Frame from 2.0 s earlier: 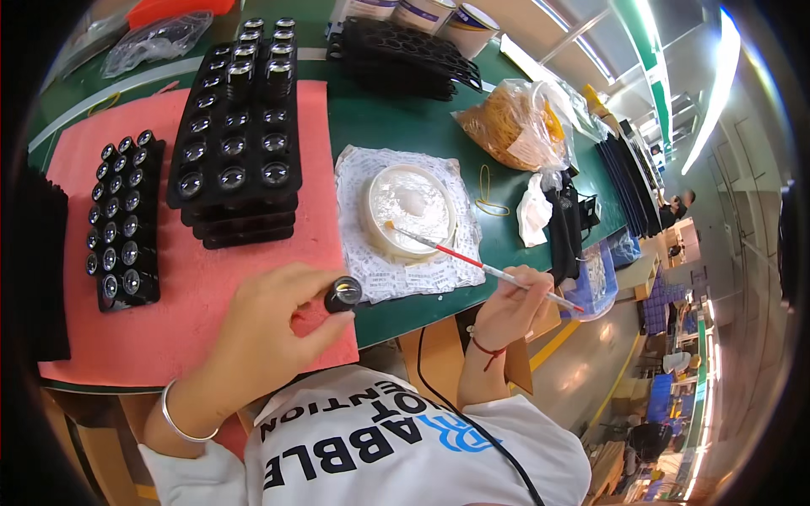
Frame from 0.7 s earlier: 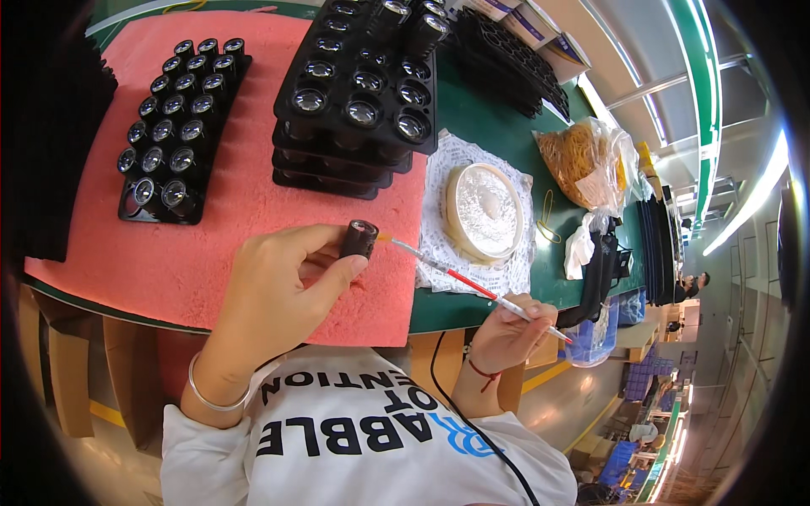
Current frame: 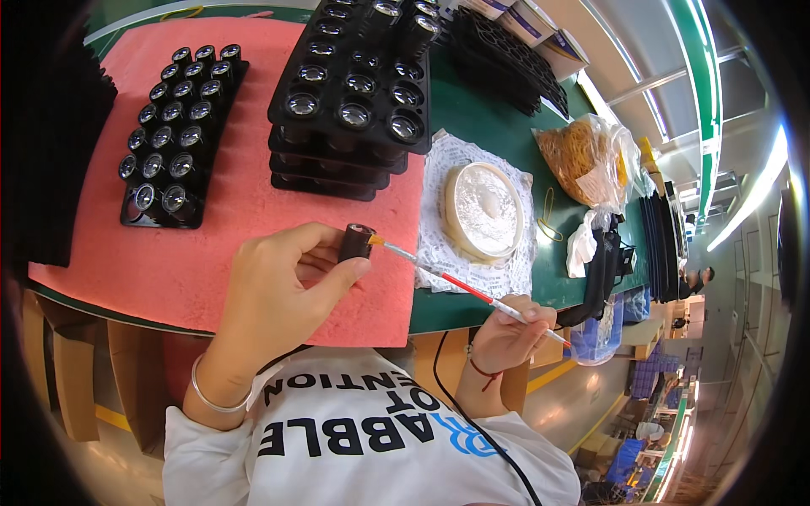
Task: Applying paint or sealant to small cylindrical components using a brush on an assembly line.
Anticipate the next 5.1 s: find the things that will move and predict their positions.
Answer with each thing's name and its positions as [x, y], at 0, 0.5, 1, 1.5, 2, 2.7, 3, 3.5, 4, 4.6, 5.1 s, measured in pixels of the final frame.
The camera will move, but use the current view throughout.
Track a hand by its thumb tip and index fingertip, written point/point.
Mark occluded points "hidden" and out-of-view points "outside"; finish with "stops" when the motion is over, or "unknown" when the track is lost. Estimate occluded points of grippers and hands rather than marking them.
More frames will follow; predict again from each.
red and white paintbrush: [471, 290] [472, 292] [475, 287] [477, 288] [473, 288] [472, 299] [474, 302] [475, 310] [476, 308] [480, 301] [516, 281]
black cylindrical lens component: [356, 244] [358, 243] [353, 242] [112, 209] [124, 202] [124, 202] [124, 202] hidden hidden hidden hidden
black plastic tray with holes: hidden hidden hidden hidden hidden hidden [108, 53] [172, 124] stops
left hand: [354, 263]/[349, 247] [356, 263]/[347, 248] [356, 267]/[346, 245] [118, 219]/[104, 207] [88, 222]/[71, 182] unknown
right hand: [549, 327]/[527, 317] [554, 325]/[534, 316] [555, 324]/[533, 314] [551, 330]/[536, 324] [547, 327]/[526, 317] [538, 332]/[515, 321] [532, 337]/[514, 322] [528, 346]/[511, 329] [531, 345]/[512, 327] [537, 331]/[518, 318] [560, 314]/[545, 304]

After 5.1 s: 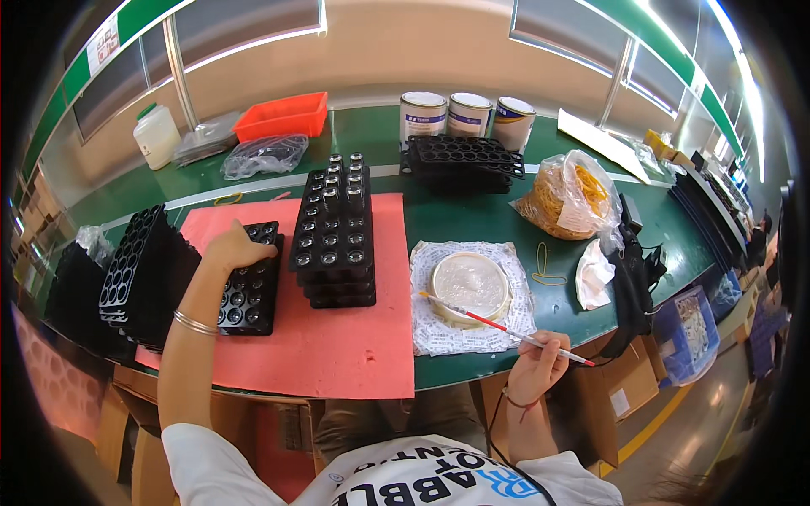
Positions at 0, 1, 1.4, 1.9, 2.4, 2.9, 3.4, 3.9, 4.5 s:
red and white paintbrush: [506, 330] [506, 326] [510, 328] [529, 328] [526, 331] [482, 367] [469, 361] [474, 365] [514, 328]
black cylindrical lens component: [330, 200] [320, 198] [326, 214] [367, 356] [364, 358] [366, 348] stops
left hand: [274, 256]/[232, 230] [338, 208]/[319, 195] [327, 232]/[316, 210] [363, 367]/[362, 343] [367, 371]/[357, 348] [371, 359]/[356, 342] [364, 358]/[357, 343] stops
right hand: [559, 342]/[544, 340] [562, 340]/[546, 337] [568, 343]/[549, 340] [570, 358]/[555, 345] [576, 347]/[556, 347] [559, 353]/[534, 359] [542, 360]/[518, 361] [552, 360]/[527, 362] [578, 355]/[558, 353]

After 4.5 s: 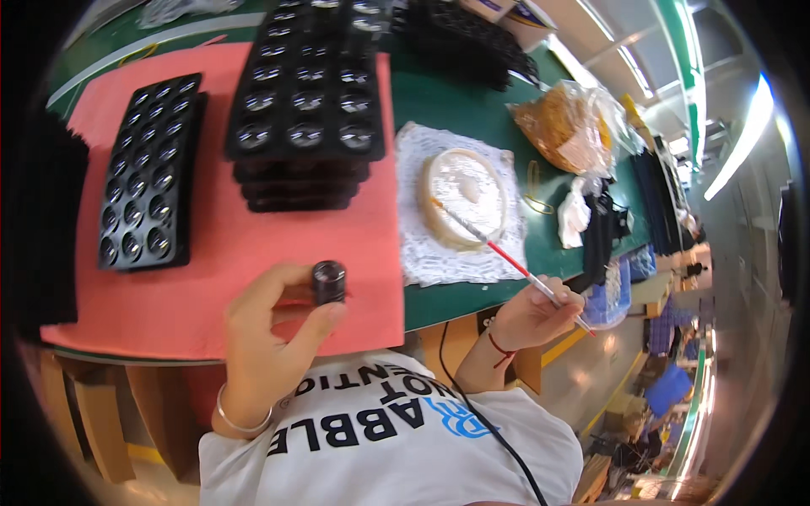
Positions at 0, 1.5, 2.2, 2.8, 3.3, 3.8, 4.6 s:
red and white paintbrush: [511, 262] [470, 282] [481, 276] [479, 281] [475, 283] [532, 276] [451, 301]
black cylindrical lens component: [329, 283] [334, 289] [167, 70] hidden hidden [184, 76] [184, 76]
black cylindrical lens component: [320, 15] [320, 15] [320, 15] [320, 15] [294, 17] [338, 311] [311, 278]
left hand: [335, 309]/[322, 281] [337, 311]/[329, 279] [170, 84]/[160, 70] [192, 60]/[178, 38] [305, 25]/[282, 1] [324, 331]/[335, 305] [315, 297]/[292, 277]
right hand: [579, 313]/[558, 304] [558, 306]/[532, 304] [558, 309]/[536, 303] [552, 308]/[530, 306] [548, 310]/[532, 307] [577, 328]/[558, 305] [548, 317]/[521, 310]

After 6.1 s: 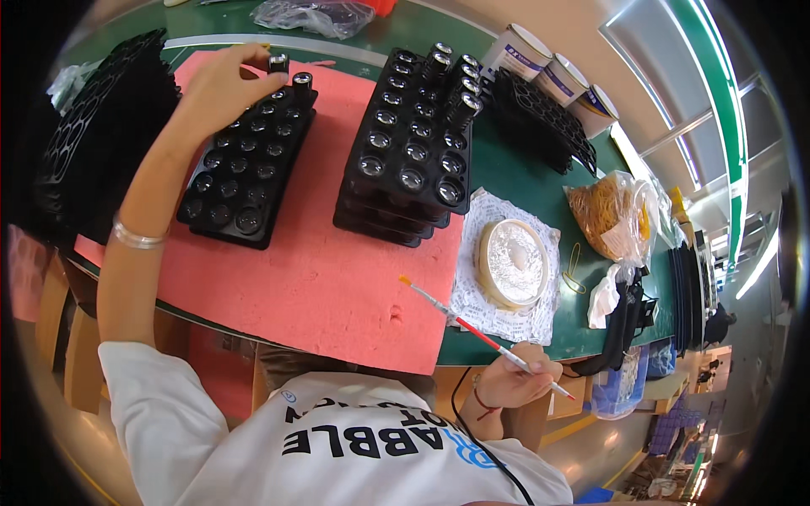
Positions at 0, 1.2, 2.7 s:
red and white paintbrush: [487, 340] [500, 338] [513, 339]
black cylindrical lens component: [277, 67] hidden [293, 88]
black cylindrical lens component: [435, 66] [454, 50] [428, 292]
left hand: [279, 78]/[271, 65] [446, 68]/[444, 33] [424, 309]/[421, 294]
right hand: [553, 379]/[533, 369] [558, 381]/[539, 370] [583, 369]/[562, 362]

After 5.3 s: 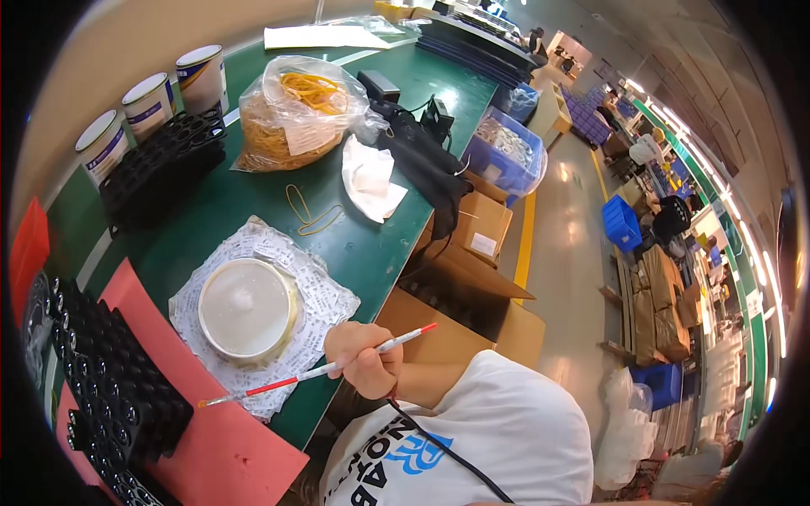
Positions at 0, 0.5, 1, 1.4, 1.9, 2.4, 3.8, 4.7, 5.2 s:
red and white paintbrush: [319, 371] [314, 367] [309, 372] [349, 310] [335, 309] [318, 356] [314, 339] [312, 353] [332, 306]
black cylindrical lens component: hidden hidden [75, 351] [196, 471] [226, 440] [218, 429] [88, 443] hidden hidden
black cylindrical lens component: hidden hidden [52, 314] [52, 314] [52, 314] [52, 314] [52, 314] [53, 309] [238, 475]
right hand: [371, 353]/[347, 361] [387, 344]/[366, 349] [383, 345]/[361, 351] [432, 308]/[401, 305] [416, 288]/[385, 299] [393, 308]/[367, 327] [395, 312]/[376, 322] [390, 333]/[372, 339] [425, 301]/[391, 303]

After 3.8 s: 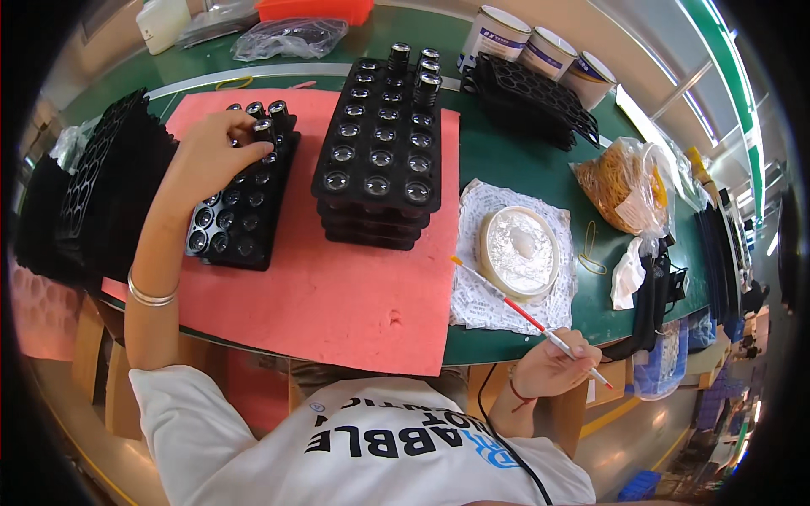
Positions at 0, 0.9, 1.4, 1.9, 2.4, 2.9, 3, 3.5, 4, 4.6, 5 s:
red and white paintbrush: [532, 320] [529, 326] [572, 319] [570, 324] [522, 335] [517, 334] [518, 333] [527, 323] [534, 312] [533, 317] [528, 320]
black cylindrical lens component: [399, 58] [396, 54] [437, 333] [415, 320] [420, 284] [420, 285] [420, 284] [416, 343] [230, 126] hidden hidden
left hand: [264, 147]/[253, 137] [396, 67]/[384, 50] [406, 312]/[444, 294] [395, 322]/[425, 301] [421, 306]/[415, 289] [420, 307]/[413, 291] [421, 306]/[415, 289] [397, 342]/[408, 314] [234, 137]/[225, 124] [273, 108]/[259, 87] [419, 96]/[397, 73]
right hand: [593, 362]/[575, 356] [584, 370]/[566, 361] [617, 375]/[599, 356] [619, 366]/[597, 351] [607, 360]/[583, 357] [601, 362]/[576, 357] [600, 365]/[577, 357] [602, 367]/[582, 359] [601, 365]/[582, 355] [596, 366]/[576, 355] [588, 364]/[569, 347]

